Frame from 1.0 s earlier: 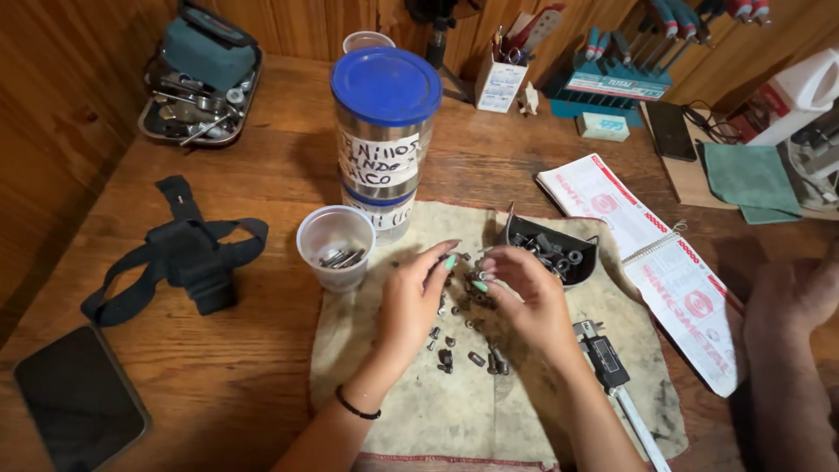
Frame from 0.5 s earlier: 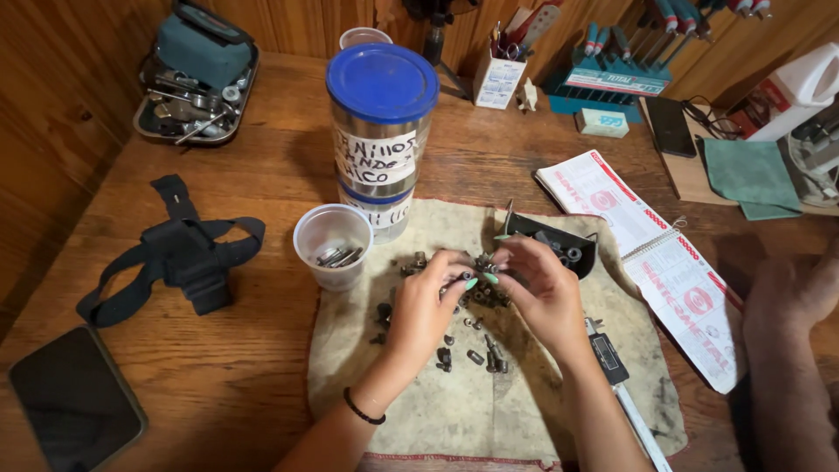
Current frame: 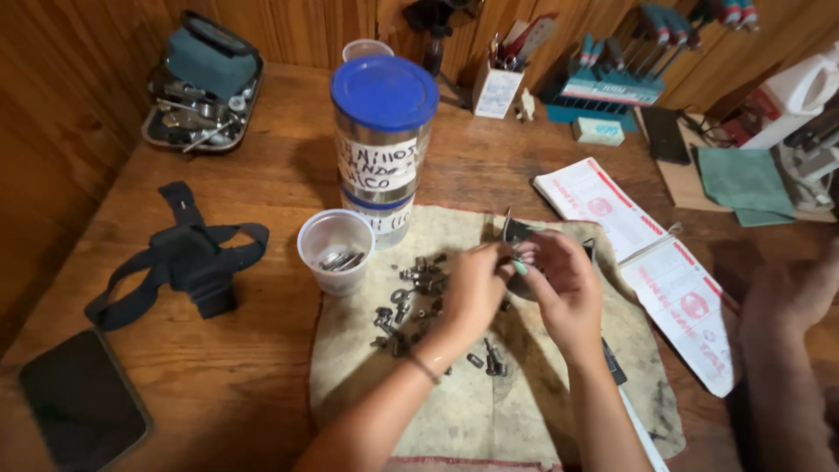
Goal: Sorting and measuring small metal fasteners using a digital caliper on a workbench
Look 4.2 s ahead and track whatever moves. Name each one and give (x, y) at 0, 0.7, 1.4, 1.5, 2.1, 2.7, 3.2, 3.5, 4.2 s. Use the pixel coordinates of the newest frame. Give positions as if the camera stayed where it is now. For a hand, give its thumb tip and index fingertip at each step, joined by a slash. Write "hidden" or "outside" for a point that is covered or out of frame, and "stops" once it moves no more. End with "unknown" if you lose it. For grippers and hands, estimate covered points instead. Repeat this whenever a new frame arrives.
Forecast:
digital caliper: (612, 366) (612, 366) (612, 366) (612, 366) (618, 357) (615, 333) (607, 327) stops
dark metal bolt: hidden (474, 278) (502, 264) (504, 261) (505, 277) (517, 298) stops
left hand: (514, 266)/(516, 255) (497, 279)/(496, 271) (491, 261)/(512, 269) (494, 266)/(510, 258) (515, 288)/(507, 272) (527, 306)/(528, 294) stops
right hand: (522, 265)/(541, 230) (528, 261)/(532, 229) (822, 260)/(801, 278) outside/(828, 252) (814, 250)/outside outside (808, 246)/outside outside (802, 245)/outside

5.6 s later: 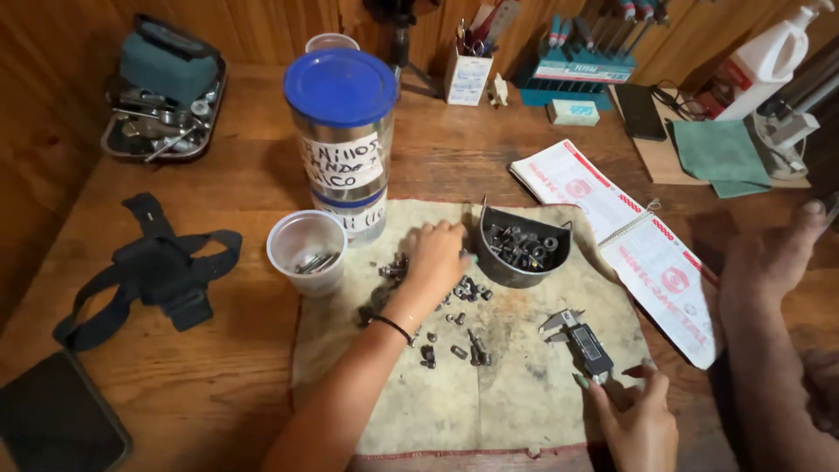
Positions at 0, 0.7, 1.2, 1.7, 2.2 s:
left hand: (474, 258)/(463, 234) (445, 254)/(454, 243) (509, 224)/(517, 195) (418, 279)/(424, 269) (416, 281)/(430, 271)
right hand: (817, 211)/(794, 199) (768, 216)/(787, 204) (781, 214)/(810, 197) (471, 333)/(471, 287) (451, 292)/(440, 263)

